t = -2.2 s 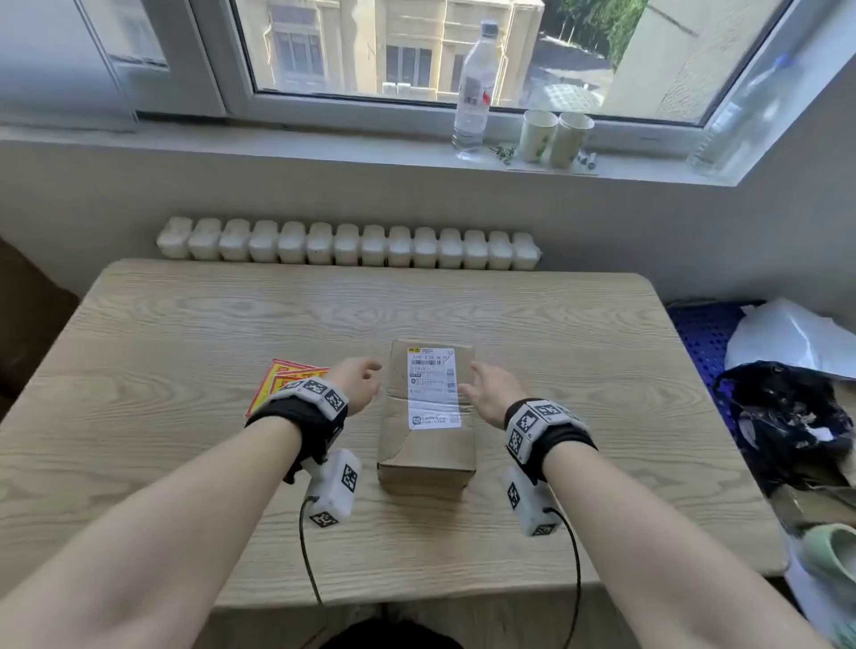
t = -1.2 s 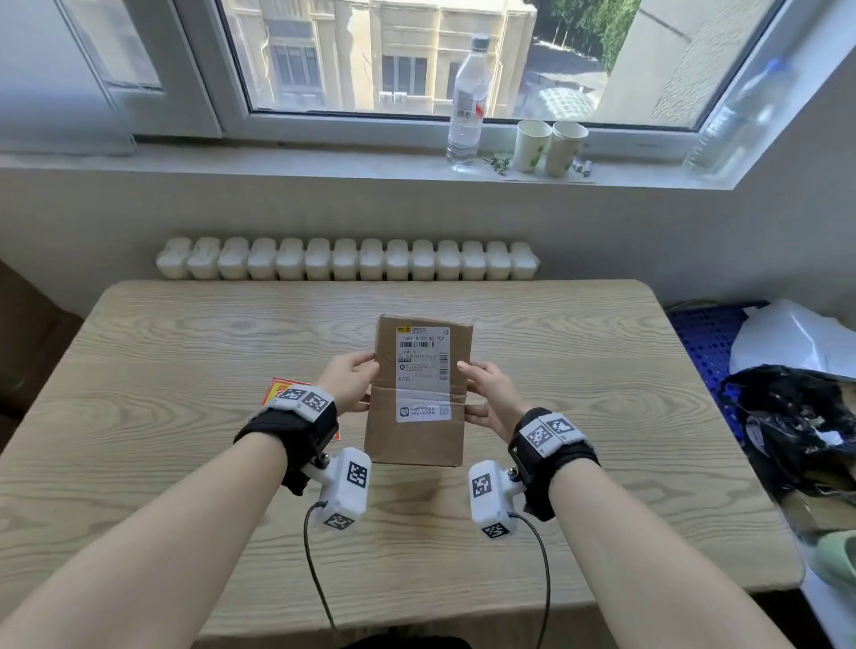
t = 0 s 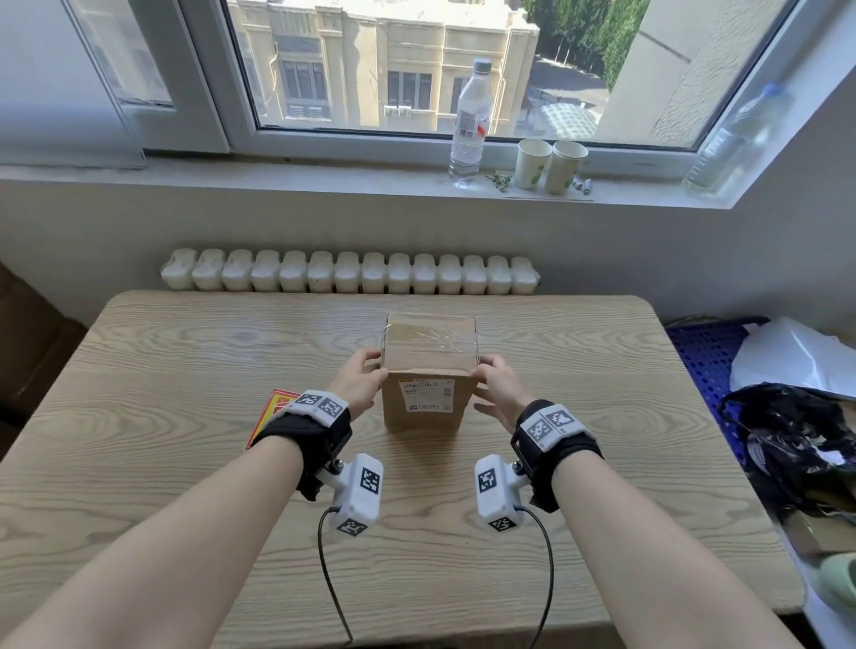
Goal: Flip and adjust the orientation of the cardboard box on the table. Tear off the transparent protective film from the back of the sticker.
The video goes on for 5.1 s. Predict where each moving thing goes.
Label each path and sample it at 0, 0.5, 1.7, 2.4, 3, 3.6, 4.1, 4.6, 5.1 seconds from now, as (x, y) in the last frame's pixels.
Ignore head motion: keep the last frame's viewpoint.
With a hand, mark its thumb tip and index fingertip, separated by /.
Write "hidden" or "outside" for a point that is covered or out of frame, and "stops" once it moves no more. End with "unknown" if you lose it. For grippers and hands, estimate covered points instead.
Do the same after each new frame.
yellow and red fragile sticker: (280, 407) (280, 407) (241, 418) (251, 408) (198, 355) (213, 367) (207, 356) (192, 353) (195, 357)
left hand: (386, 369)/(385, 355) (340, 372)/(340, 347) (244, 456)/(266, 427) (258, 457)/(269, 439) (259, 343)/(271, 368) (284, 349)/(276, 338) (268, 350)/(267, 351) (276, 331)/(286, 322) (279, 346)/(282, 327)
right hand: (470, 375)/(466, 361) (442, 349)/(453, 320) (287, 464)/(295, 419) (299, 446)/(292, 440) (308, 366)/(302, 365) (306, 350)/(299, 348) (303, 342)/(303, 319) (278, 326)/(273, 326) (281, 329)/(282, 334)

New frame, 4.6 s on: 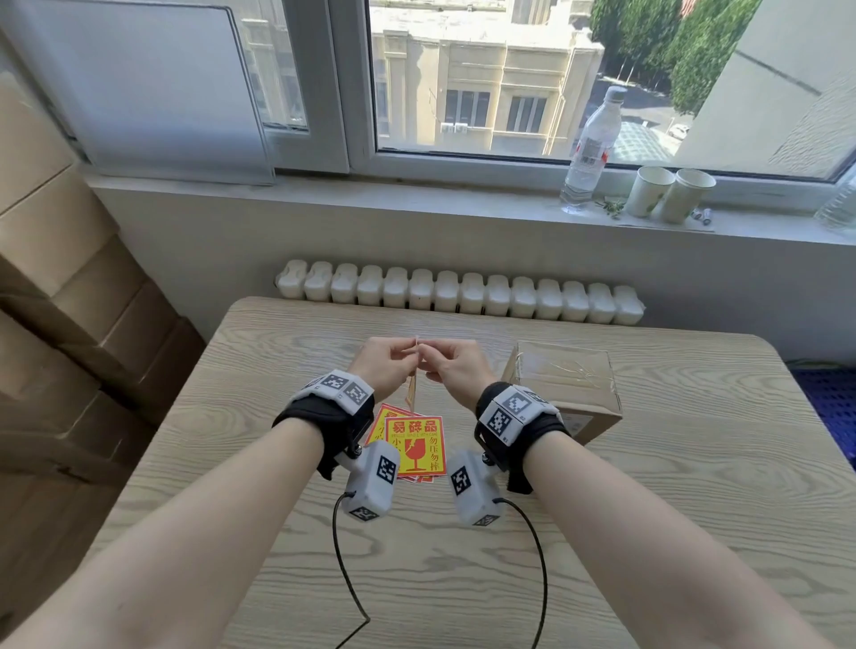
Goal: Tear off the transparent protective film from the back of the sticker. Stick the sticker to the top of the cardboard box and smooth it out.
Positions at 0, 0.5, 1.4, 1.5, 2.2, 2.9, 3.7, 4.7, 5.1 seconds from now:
yellow and red fragile sticker: (412, 380) (411, 386) (408, 378) (402, 380) (356, 363) (341, 358) (361, 365) (535, 320) (567, 345)
transparent protective film: hidden hidden (417, 374) (416, 375) (422, 360) (434, 406) (434, 464) stops
left hand: (421, 352)/(425, 343) (423, 367)/(421, 348) (395, 357)/(399, 364) (382, 358)/(386, 364) (318, 350)/(320, 354) (312, 355)/(315, 358) (337, 363)/(339, 367) (499, 342)/(481, 328) (528, 358)/(526, 358)
right hand: (421, 347)/(411, 345) (423, 350)/(418, 354) (426, 361)/(428, 363) (433, 363)/(433, 365) (463, 353)/(458, 359) (435, 384)/(436, 389) (411, 395)/(407, 401) (564, 323)/(570, 322) (595, 344)/(600, 344)

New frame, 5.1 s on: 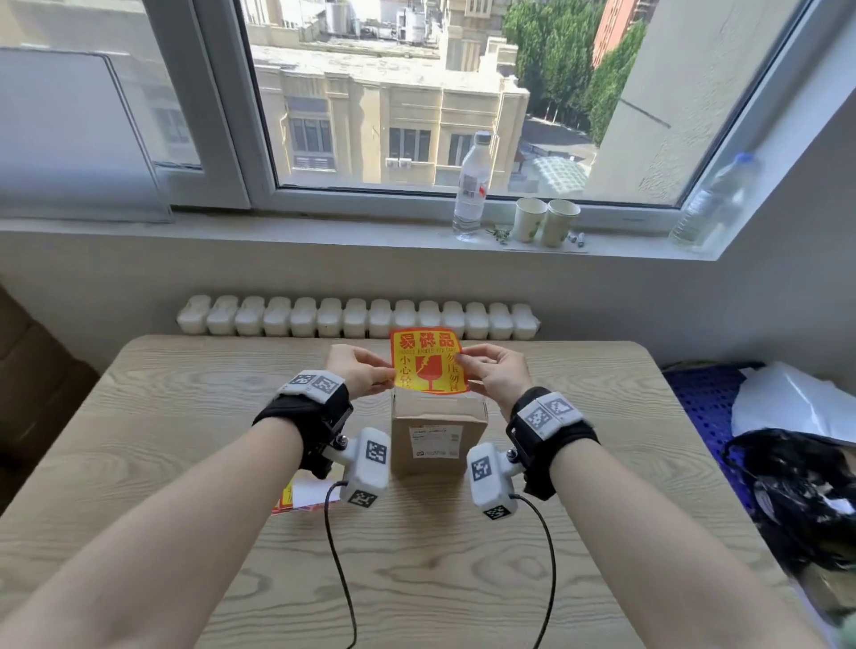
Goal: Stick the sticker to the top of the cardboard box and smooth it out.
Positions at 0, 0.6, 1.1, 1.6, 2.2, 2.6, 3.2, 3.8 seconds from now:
yellow and red fragile sticker: (428, 360) (441, 376) (439, 380) (440, 382) (441, 381) (438, 388) stops
left hand: (396, 375)/(393, 375) (412, 378)/(408, 390) (415, 376)/(405, 393) (414, 382)/(408, 392) (407, 374)/(400, 375) (432, 399)/(430, 364) (429, 382)/(422, 350) (427, 388)/(420, 355)
right hand: (455, 357)/(458, 357) (465, 374)/(475, 373) (459, 371)/(465, 383) (462, 373)/(466, 382) (479, 365)/(486, 370) (447, 395)/(453, 364) (432, 382)/(435, 352) (437, 388)/(446, 356)

